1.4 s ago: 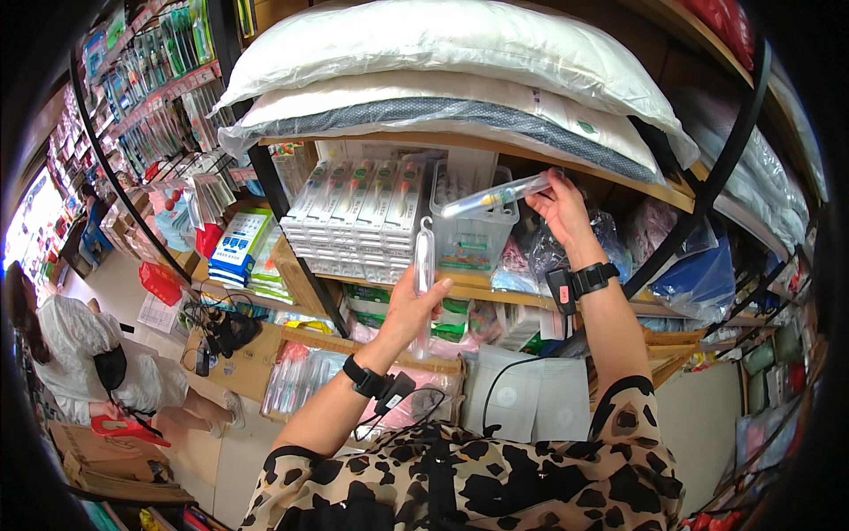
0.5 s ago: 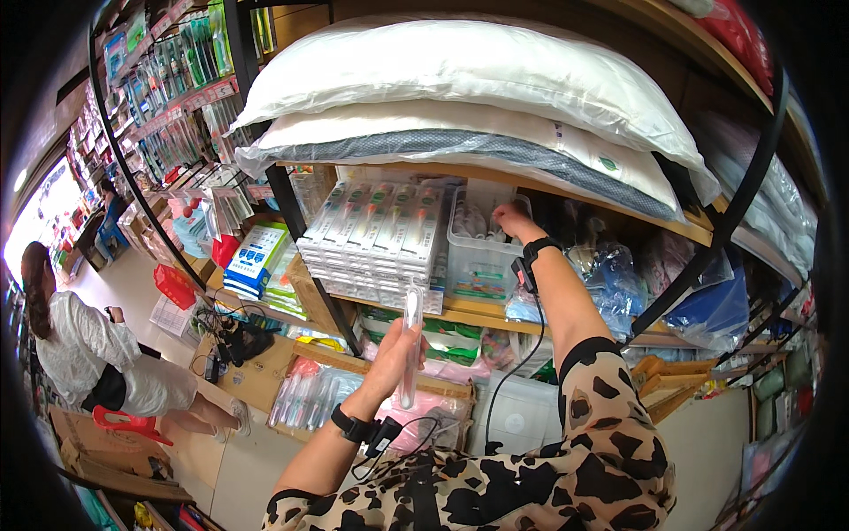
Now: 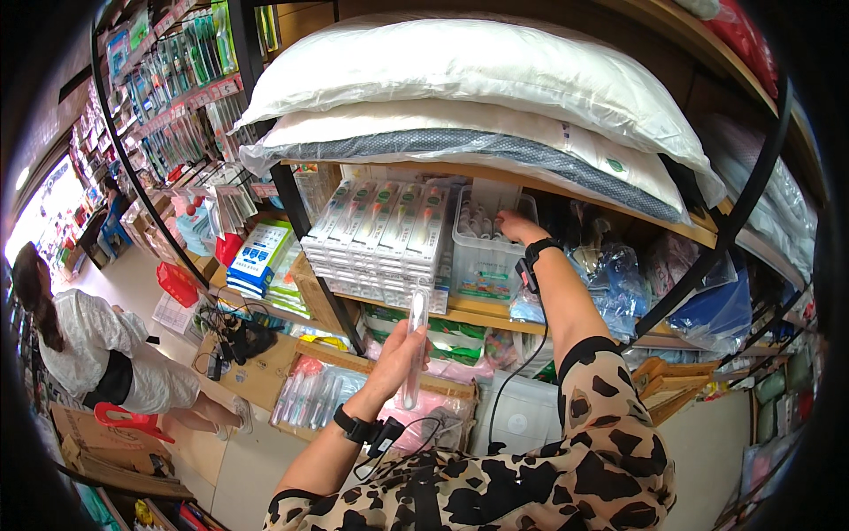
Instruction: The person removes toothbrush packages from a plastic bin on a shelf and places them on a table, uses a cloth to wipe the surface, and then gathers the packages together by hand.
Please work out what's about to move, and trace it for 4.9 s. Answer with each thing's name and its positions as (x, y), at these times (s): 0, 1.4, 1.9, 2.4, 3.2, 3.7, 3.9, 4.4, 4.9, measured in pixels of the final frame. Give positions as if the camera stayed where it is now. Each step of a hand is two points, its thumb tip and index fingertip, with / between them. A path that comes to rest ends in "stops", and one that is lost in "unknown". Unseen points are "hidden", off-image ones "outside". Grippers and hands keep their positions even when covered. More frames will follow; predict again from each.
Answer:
clear toothbrush package with pale pink brush: (415, 345) (497, 295) (543, 199) (519, 208) (504, 218) hidden hidden hidden hidden
left hand: (423, 328)/(429, 330) (474, 332)/(467, 302) (446, 331)/(436, 301) (424, 336)/(417, 312) (417, 340)/(409, 318) stops
right hand: (498, 221)/(497, 218) (521, 259)/(514, 260) (562, 190)/(561, 192) (516, 189)/(518, 181) (501, 199)/(498, 195) (500, 213)/(495, 195) (499, 219)/(494, 212) (503, 231)/(499, 227) (482, 184)/(485, 185)

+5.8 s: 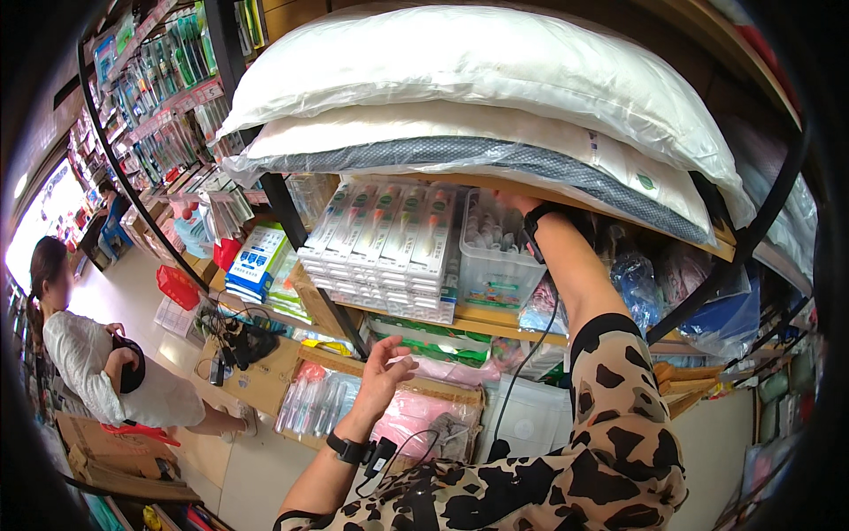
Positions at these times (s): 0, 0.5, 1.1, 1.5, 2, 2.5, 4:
left hand: (408, 361)/(402, 341) (416, 360)/(409, 339) (414, 359)/(410, 341) (390, 357)/(391, 358) (374, 386)/(373, 386) (343, 405)/(341, 403) (334, 414)/(321, 407)
right hand: (500, 191)/(499, 188) (534, 215)/(524, 210) (534, 222)/(532, 217) (537, 257)/(532, 246) (555, 347)/(549, 343) (510, 391)/(505, 389) (447, 438)/(444, 438)

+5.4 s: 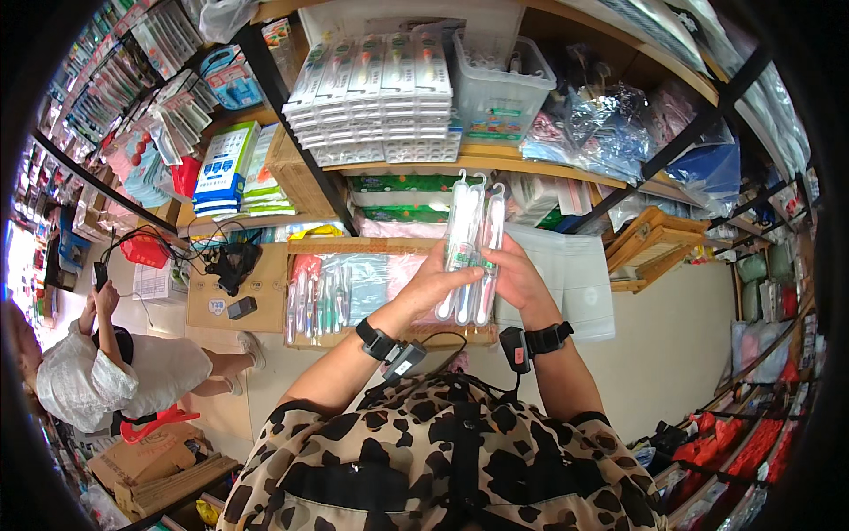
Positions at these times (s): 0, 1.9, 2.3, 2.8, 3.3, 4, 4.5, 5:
clear toothbrush package with white and pink brush: (491, 252) (506, 202) (510, 180) (563, 64) (515, 63) (502, 74) (497, 87) (500, 87)
clear toothbrush package with pink brush: (471, 252) (485, 196) (485, 174) (471, 158) (460, 175) (454, 180) (449, 183) (446, 182)
clear toothbrush package with white brush: (462, 248) hidden hidden (491, 148) (481, 158) (470, 156) (463, 154) (459, 155)
clear toothbrush package with green brush: (454, 250) (469, 191) (483, 167) (480, 150) (470, 162) (460, 162) (454, 163) (451, 164)
left hand: (482, 270)/(470, 242) (503, 241)/(487, 194) (519, 211)/(498, 171) (517, 187)/(491, 154) (507, 201)/(480, 169) unknown
right hand: (489, 243)/(475, 224) (517, 174)/(503, 161) (535, 157)/(525, 145) (601, 56)/(594, 57) (529, 39)/(537, 33) (503, 50)/(508, 41) (498, 67)/(501, 64) (505, 71)/(502, 69)

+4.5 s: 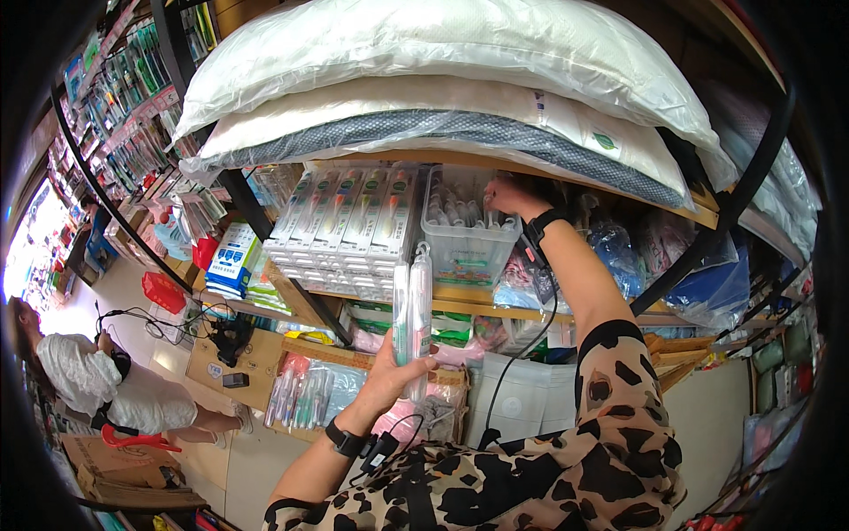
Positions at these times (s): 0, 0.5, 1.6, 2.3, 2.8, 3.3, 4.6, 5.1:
clear toothbrush package with pink brush: (421, 323) (416, 322) (444, 328) (452, 352) (458, 350) (527, 188) (492, 204) hidden
clear toothbrush package with white brush: (413, 315) (408, 315) (437, 316) (449, 327) (444, 323) (436, 303) (400, 308) (422, 304)
clear toothbrush package with green brush: (402, 323) (399, 323) (426, 323) (431, 335) (423, 330) (417, 306) (383, 314) (400, 310)
left hand: (428, 362)/(416, 331) (426, 362)/(415, 330) (453, 364)/(438, 326) (456, 383)/(448, 338) (440, 369)/(437, 332) (438, 344)/(431, 321) (412, 346)/(404, 327) (428, 340)/(424, 318)
right hand: (487, 200)/(491, 195) (494, 203)/(492, 201) (453, 305)/(446, 288) (452, 323)/(448, 307) (485, 306)/(484, 291) (566, 177)/(560, 173) (489, 181)/(485, 176) (475, 215)/(467, 212)

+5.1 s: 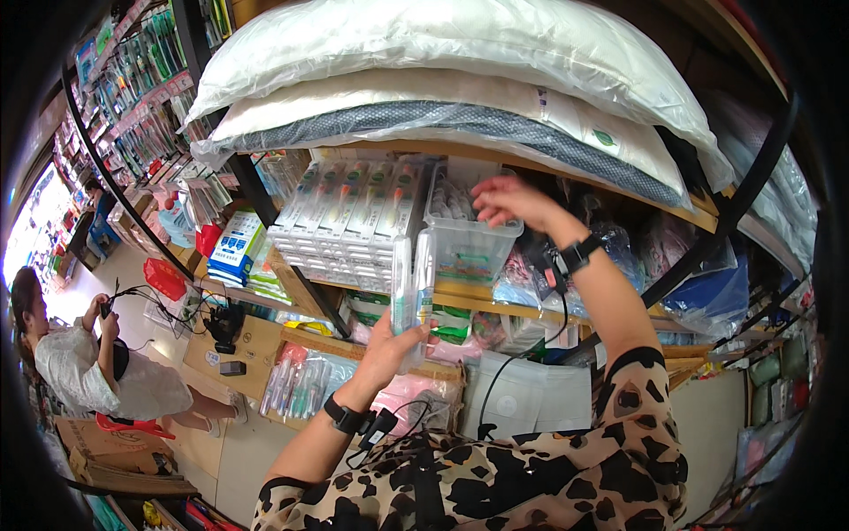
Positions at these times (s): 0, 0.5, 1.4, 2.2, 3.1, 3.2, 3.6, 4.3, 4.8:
clear toothbrush package with white brush: (423, 292) (469, 305) (472, 323) (514, 170) (494, 192) (488, 193) (502, 203) hidden hidden
clear toothbrush package with green brush: (402, 297) (443, 305) (451, 328) (421, 316) (400, 324) (398, 325) (404, 322) (461, 286) (524, 182)
left hand: (427, 328)/(425, 306) (463, 340)/(459, 317) (465, 332)/(469, 318) (431, 325)/(428, 318) (414, 327)/(409, 320) (412, 326)/(409, 320) (411, 323)/(409, 318) (466, 289)/(468, 278) (463, 224)/(453, 199)
right hand: (479, 208)/(471, 205) (482, 268)/(472, 258) (484, 287)/(472, 275) (536, 154)/(534, 152) (494, 153)/(498, 142) (492, 152)/(495, 142) (501, 181)/(499, 178) (497, 236)/(484, 230) (577, 179)/(572, 177)

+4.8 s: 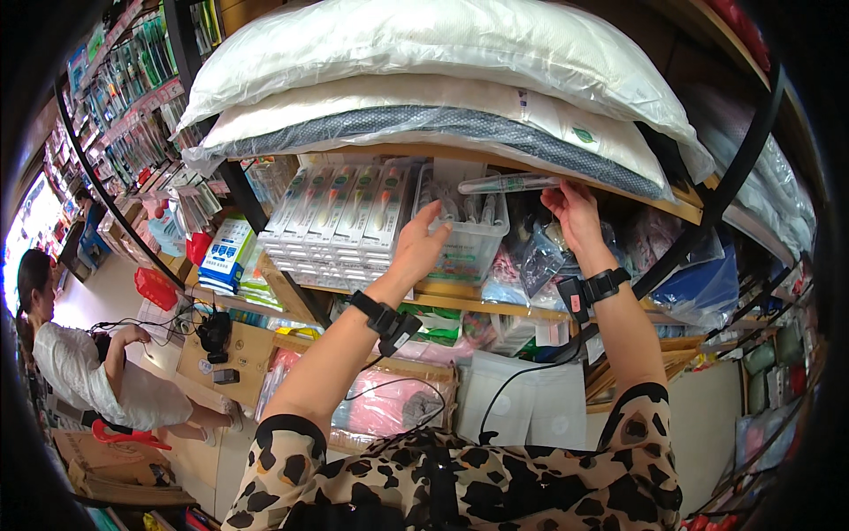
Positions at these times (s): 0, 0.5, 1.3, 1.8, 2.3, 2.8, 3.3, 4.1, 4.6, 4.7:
clear toothbrush package with green brush: (508, 185) (476, 192) (473, 215) (476, 216) hidden hidden hidden hidden hidden hidden
bunch of clear toothbrush packages: (276, 385) (276, 385) (276, 385) (276, 385) (276, 385) (276, 385) (276, 385) (293, 395) (304, 399) (308, 396)
left hand: (449, 227)/(438, 203) (448, 247)/(448, 221) (447, 254)/(453, 222) (445, 254)/(452, 221) (443, 260)/(449, 233) (357, 360)/(353, 362) (304, 401)/(295, 399) (286, 401)/(266, 395) (302, 412)/(287, 410) (305, 412)/(289, 409)
right hand: (560, 179)/(555, 177) (489, 171)/(492, 175) (476, 214)/(475, 211) (482, 213)/(476, 210) (505, 246)/(499, 229) (488, 327)/(482, 328) (430, 378)/(426, 380) (330, 392)/(338, 395) (319, 396)/(326, 398) (320, 395)/(324, 397)

